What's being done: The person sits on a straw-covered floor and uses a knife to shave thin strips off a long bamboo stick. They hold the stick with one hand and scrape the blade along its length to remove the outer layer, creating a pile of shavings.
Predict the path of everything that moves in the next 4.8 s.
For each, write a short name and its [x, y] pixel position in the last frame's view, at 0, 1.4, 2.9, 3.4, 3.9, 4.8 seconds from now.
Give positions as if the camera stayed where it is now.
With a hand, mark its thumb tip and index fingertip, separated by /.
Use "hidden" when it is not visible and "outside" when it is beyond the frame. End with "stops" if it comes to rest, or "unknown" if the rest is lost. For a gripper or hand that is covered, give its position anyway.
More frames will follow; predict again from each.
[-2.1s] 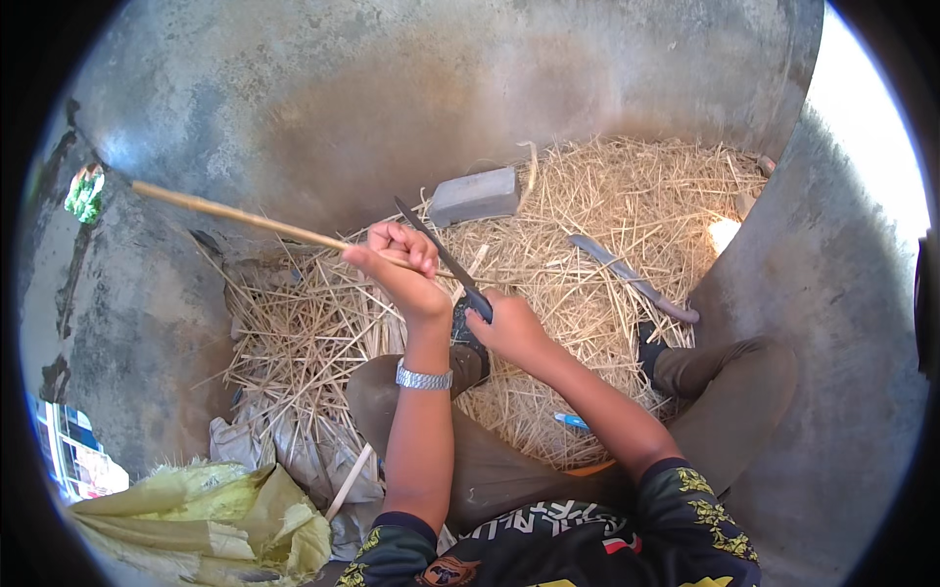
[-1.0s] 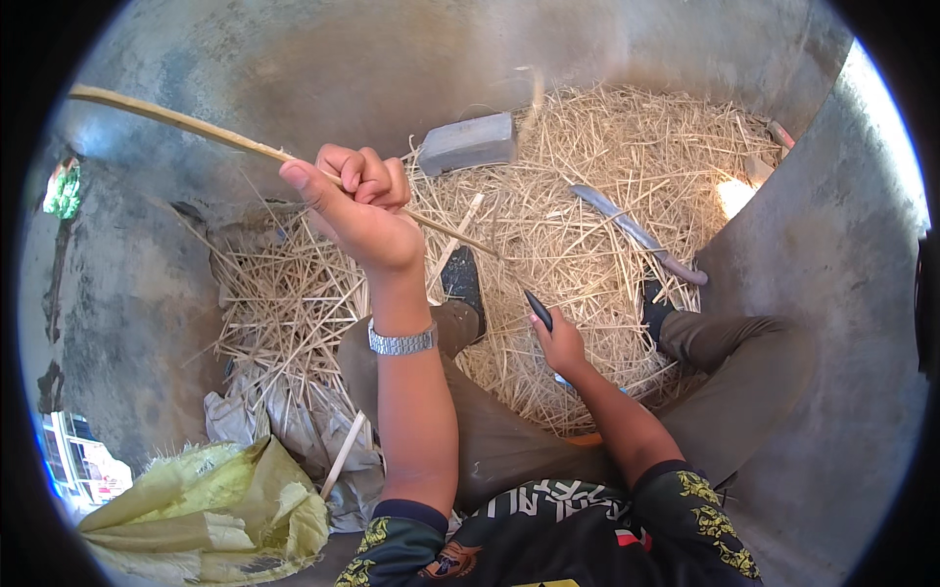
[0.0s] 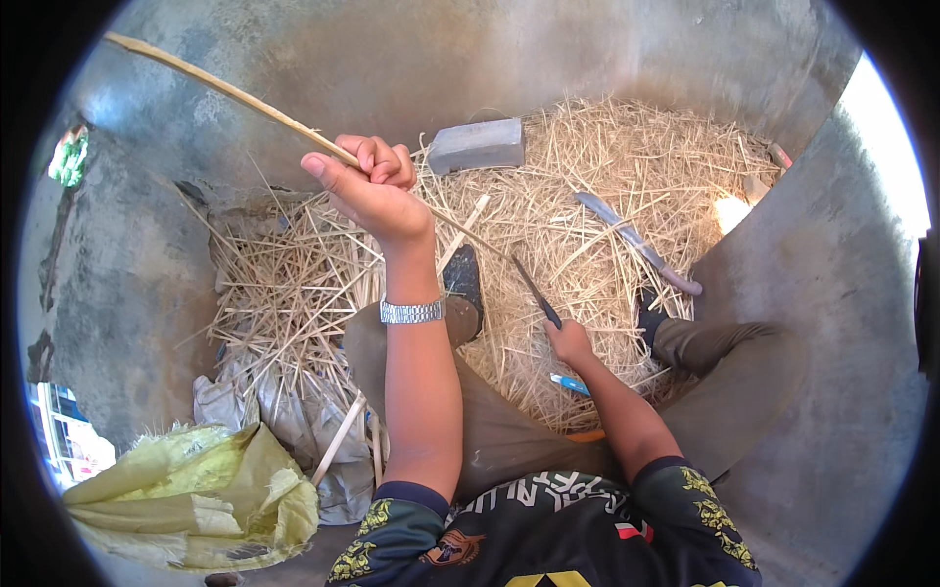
long bamboo stick: [360, 164] [380, 150] [365, 161] [369, 173] [360, 169] [378, 160]
black knife: [536, 292] [534, 308] [604, 172] [567, 167] [535, 206] [520, 280]
left hand: [295, 165]/[367, 168] [325, 142]/[381, 159] [305, 142]/[360, 163] [303, 148]/[355, 170] [293, 156]/[353, 171] [302, 142]/[363, 155]
right hand: [547, 322]/[561, 337] [533, 317]/[547, 339] [547, 232]/[547, 249] [551, 236]/[553, 261] [542, 261]/[547, 276] [524, 306]/[533, 318]

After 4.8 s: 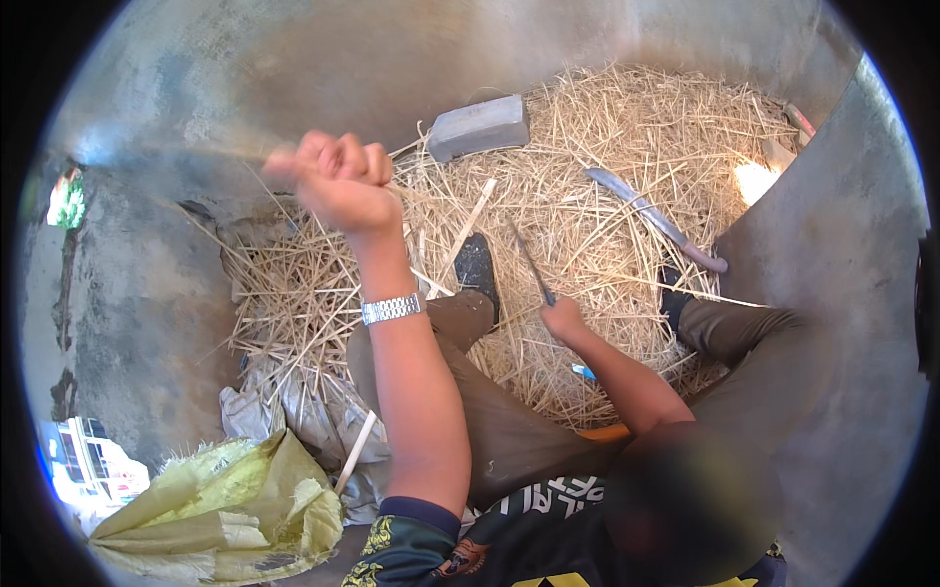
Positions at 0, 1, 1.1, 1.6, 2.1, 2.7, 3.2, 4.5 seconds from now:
long bamboo stick: [345, 173] [332, 221] [325, 200] [328, 197] [275, 308] [293, 287] [279, 223] [319, 195]
black knife: [533, 267] [527, 109] [540, 232] [517, 111] [546, 249] [560, 164] [643, 190] [520, 283]
left hand: [257, 173]/[331, 169] [227, 241]/[293, 220] [242, 210]/[311, 196] [249, 205]/[324, 198] [109, 402]/[167, 370] [142, 493]/[172, 450] [180, 240]/[262, 232] [252, 202]/[337, 209]
right hand: [539, 294]/[550, 305] [515, 187]/[517, 202] [541, 255]/[543, 254] [521, 196]/[533, 217] [547, 271]/[556, 274] [575, 216]/[584, 234] [637, 270]/[637, 291] [534, 335]/[545, 353]

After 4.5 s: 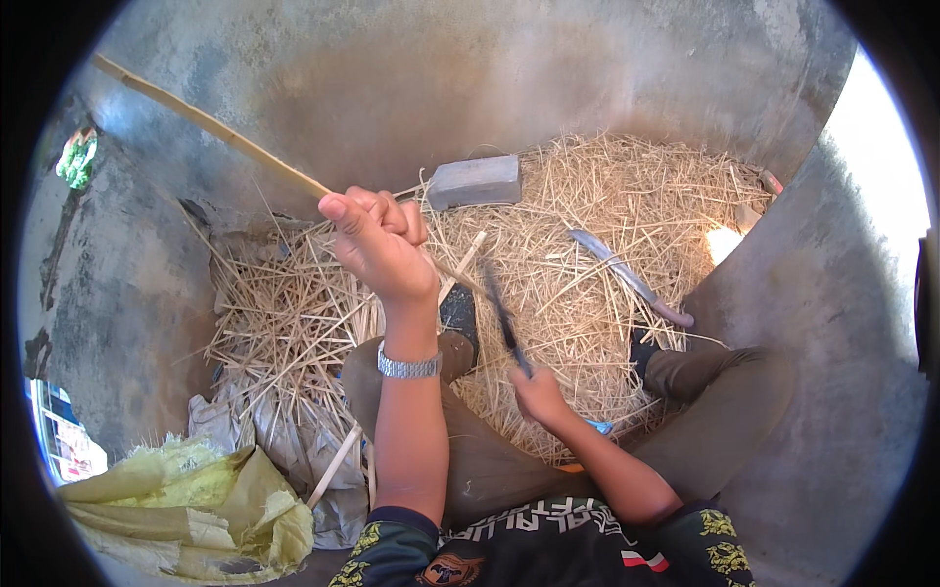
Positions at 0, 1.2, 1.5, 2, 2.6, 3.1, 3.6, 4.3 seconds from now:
long bamboo stick: [364, 216] [360, 307] [314, 285] [412, 229] [436, 206] [483, 190] [525, 276] [549, 303]
black knife: [505, 323] [572, 298] [567, 309] stops
blue utility knife: [599, 427] [599, 427] [599, 427] hidden hidden [586, 319] [709, 336] [613, 195]
left hand: [311, 208]/[372, 232] [116, 434]/[193, 425] [154, 432]/[216, 402] [256, 298]/[300, 281] [271, 290]/[295, 279] [322, 236]/[345, 213] [355, 331]/[390, 298] [481, 495]/[464, 472]
right hand: [512, 373]/[521, 390] [551, 343]/[566, 350] [551, 397]/[555, 395] [558, 412]/[558, 407] [552, 363]/[547, 356] [622, 261]/[606, 259] [754, 235]/[712, 205] [616, 73]/[602, 93]

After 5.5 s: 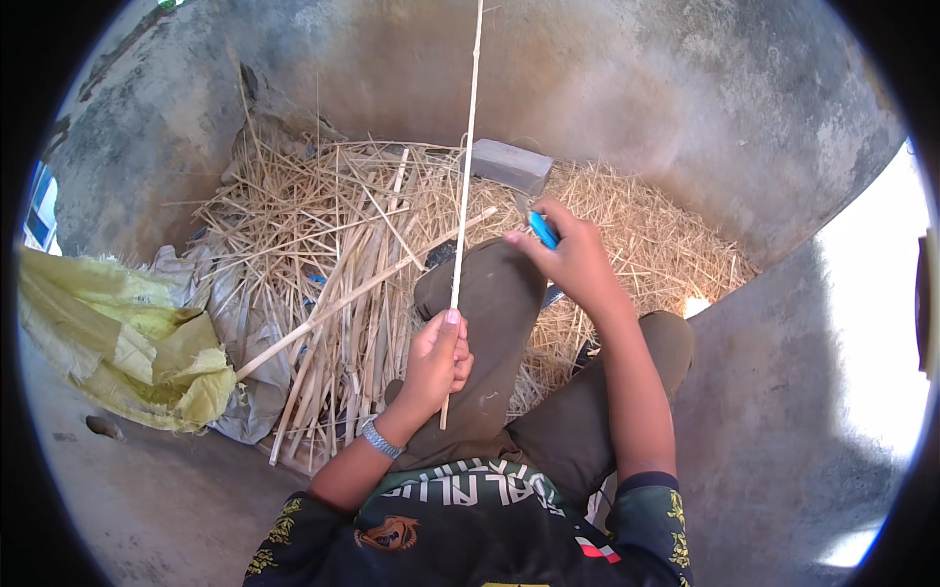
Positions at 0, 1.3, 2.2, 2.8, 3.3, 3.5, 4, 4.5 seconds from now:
long bamboo stick: [466, 198] [556, 191] [654, 272] [623, 199] [548, 183] [597, 206] [564, 185] [615, 221]
blue utility knife: [543, 230] [601, 215] [701, 259] [641, 275] [575, 282] [620, 216] [581, 267] [651, 215]
left hand: [453, 314]/[462, 339] [490, 319]/[481, 343] [450, 421]/[432, 431] [532, 338]/[523, 364] [504, 318]/[511, 348] [532, 367]/[527, 392] [503, 336]/[496, 360] [503, 395]/[493, 411]
right hand: [520, 236]/[539, 226] [581, 186]/[582, 186] [688, 220]/[696, 238] [622, 235]/[623, 257] [540, 239]/[546, 257] [604, 203]/[609, 214] [554, 230]/[558, 248] [646, 205]/[651, 202]

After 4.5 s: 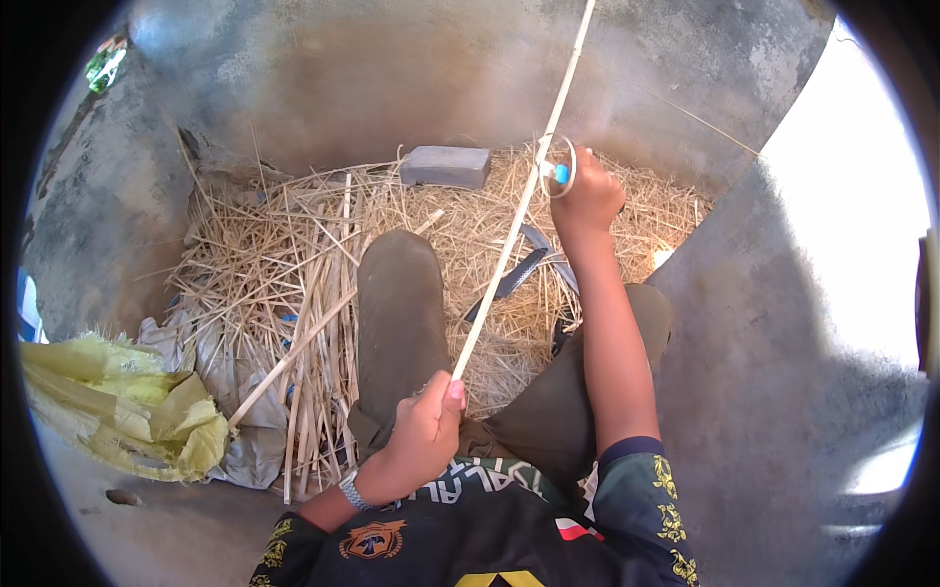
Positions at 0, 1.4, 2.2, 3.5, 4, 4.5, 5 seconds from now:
long bamboo stick: [529, 191] [513, 191] [515, 221] [533, 217] [444, 182] [452, 179] [456, 188]
blue utility knife: [570, 176] [564, 192] [584, 194] [601, 184] [494, 238] [479, 236] [476, 251]
left hand: [458, 386]/[455, 404] [458, 354]/[452, 364] [406, 403]/[404, 422] [417, 411]/[415, 421] [403, 341]/[407, 362] [417, 317]/[409, 325] [406, 340]/[406, 356]
right hand: [567, 168]/[571, 164] [543, 176]/[546, 179] [564, 181]/[565, 180] [588, 168]/[585, 170] [474, 226]/[475, 231] [471, 219]/[471, 223] [463, 242]/[464, 243]

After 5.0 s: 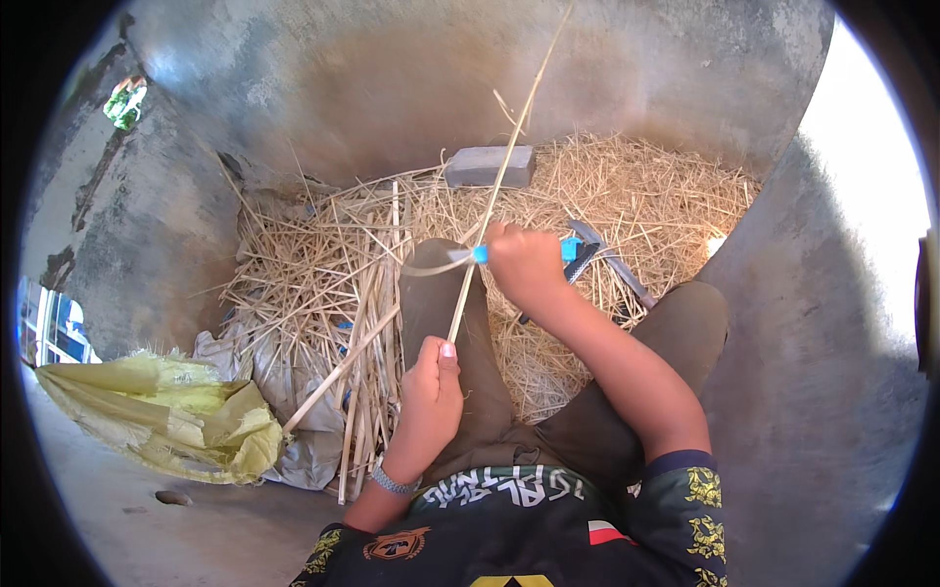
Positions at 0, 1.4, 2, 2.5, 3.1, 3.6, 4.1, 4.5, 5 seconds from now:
long bamboo stick: [495, 191] [370, 198] [363, 214] [393, 215] [419, 241] [402, 225] [336, 256] [308, 268] [298, 256]
blue utility knife: [523, 252] [546, 234] [511, 270] [523, 269] [555, 233] [534, 260] [457, 269] [457, 247] [432, 281]
left hand: [454, 346]/[455, 361] [389, 317]/[421, 349] [455, 304]/[443, 300] [458, 302]/[462, 311] [474, 319]/[473, 324] [471, 296]/[469, 306] [394, 287]/[387, 309] [361, 298]/[367, 316] [367, 298]/[375, 300]
right hand: [509, 244]/[510, 245] [523, 229]/[529, 222] [493, 274]/[492, 268] [507, 270]/[498, 252] [536, 231]/[534, 222] [515, 263]/[512, 254] [492, 277]/[476, 253] [472, 264]/[484, 235] [450, 298]/[436, 261]

